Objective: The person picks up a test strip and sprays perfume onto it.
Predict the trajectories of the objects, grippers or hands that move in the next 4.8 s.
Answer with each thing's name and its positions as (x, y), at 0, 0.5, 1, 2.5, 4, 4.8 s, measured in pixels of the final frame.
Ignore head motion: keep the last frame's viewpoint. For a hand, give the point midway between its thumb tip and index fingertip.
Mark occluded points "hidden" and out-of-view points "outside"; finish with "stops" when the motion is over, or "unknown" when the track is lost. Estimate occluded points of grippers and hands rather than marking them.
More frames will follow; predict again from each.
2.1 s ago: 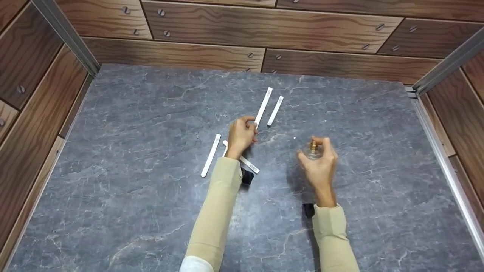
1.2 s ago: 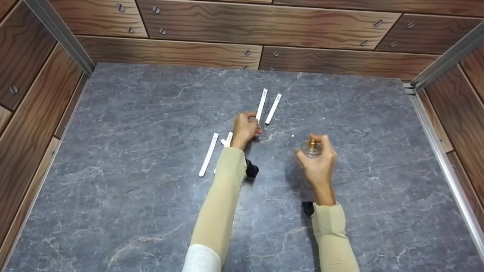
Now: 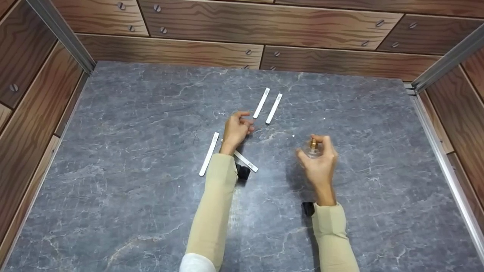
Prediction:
white paper test strip: (241, 157) (241, 157) (241, 157) (240, 158) (240, 150) (229, 129)
left hand: (256, 124) (251, 131) (244, 131) (230, 134) (228, 146) (230, 147)

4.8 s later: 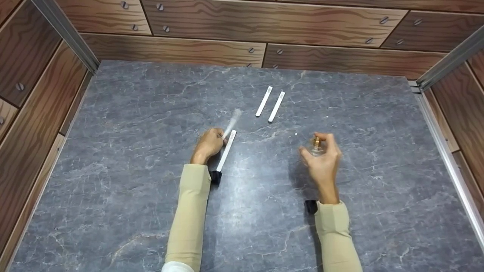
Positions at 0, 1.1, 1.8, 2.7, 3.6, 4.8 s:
white paper test strip: (231, 125) (236, 141) (236, 141) (237, 137) (250, 136) (264, 138)
left hand: (232, 145) (233, 127) (242, 145) (242, 151) (255, 152) (264, 157)

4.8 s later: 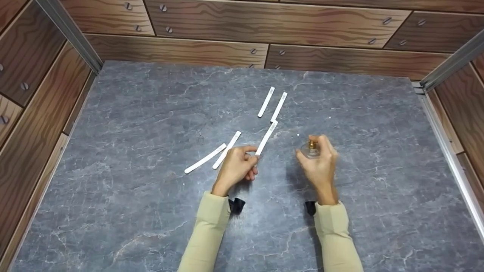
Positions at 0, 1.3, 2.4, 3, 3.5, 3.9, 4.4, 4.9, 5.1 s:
white paper test strip: (266, 138) (268, 138) (269, 139) (268, 139) (267, 139) (262, 126) (262, 113) (255, 104) (252, 105)
left hand: (266, 157) (268, 157) (268, 157) (268, 157) (267, 157) (264, 143) (264, 133) (259, 125) (256, 123)

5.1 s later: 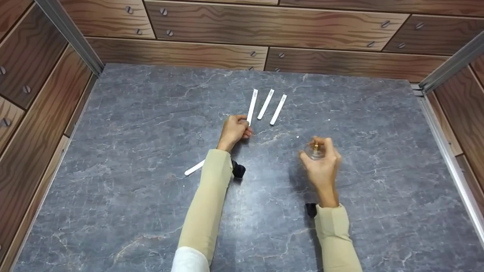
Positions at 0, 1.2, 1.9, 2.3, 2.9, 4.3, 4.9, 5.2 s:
white paper test strip: (197, 167) (197, 167) (197, 167) (197, 167) (197, 167) (197, 167) (208, 162) (209, 162)
left hand: (255, 126) (248, 122) (233, 139) (223, 143) (207, 150) (198, 161) (202, 172) (202, 172)

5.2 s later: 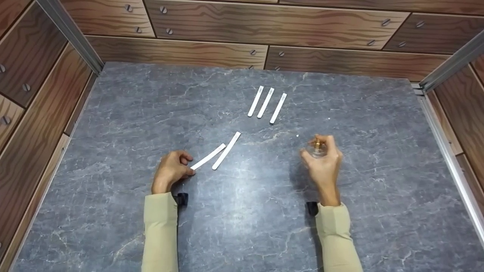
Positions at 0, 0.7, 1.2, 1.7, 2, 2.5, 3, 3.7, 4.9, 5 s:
white paper test strip: (207, 159) (202, 152) (215, 136) (246, 136) (254, 139) (261, 144) (263, 143) stops
left hand: (201, 170) (200, 169) (219, 157) (247, 159) (255, 161) (261, 163) (263, 163) stops

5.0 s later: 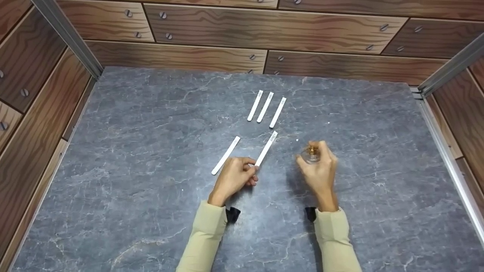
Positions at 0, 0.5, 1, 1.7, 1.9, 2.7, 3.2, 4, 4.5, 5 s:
white paper test strip: (266, 150) (267, 149) (268, 150) (256, 142) (252, 136) (242, 117) (238, 111) (239, 109) (242, 104) (242, 104)
left hand: (265, 169) (266, 169) (267, 170) (257, 162) (253, 156) (244, 141) (241, 135) (243, 125) (241, 121) (234, 125)

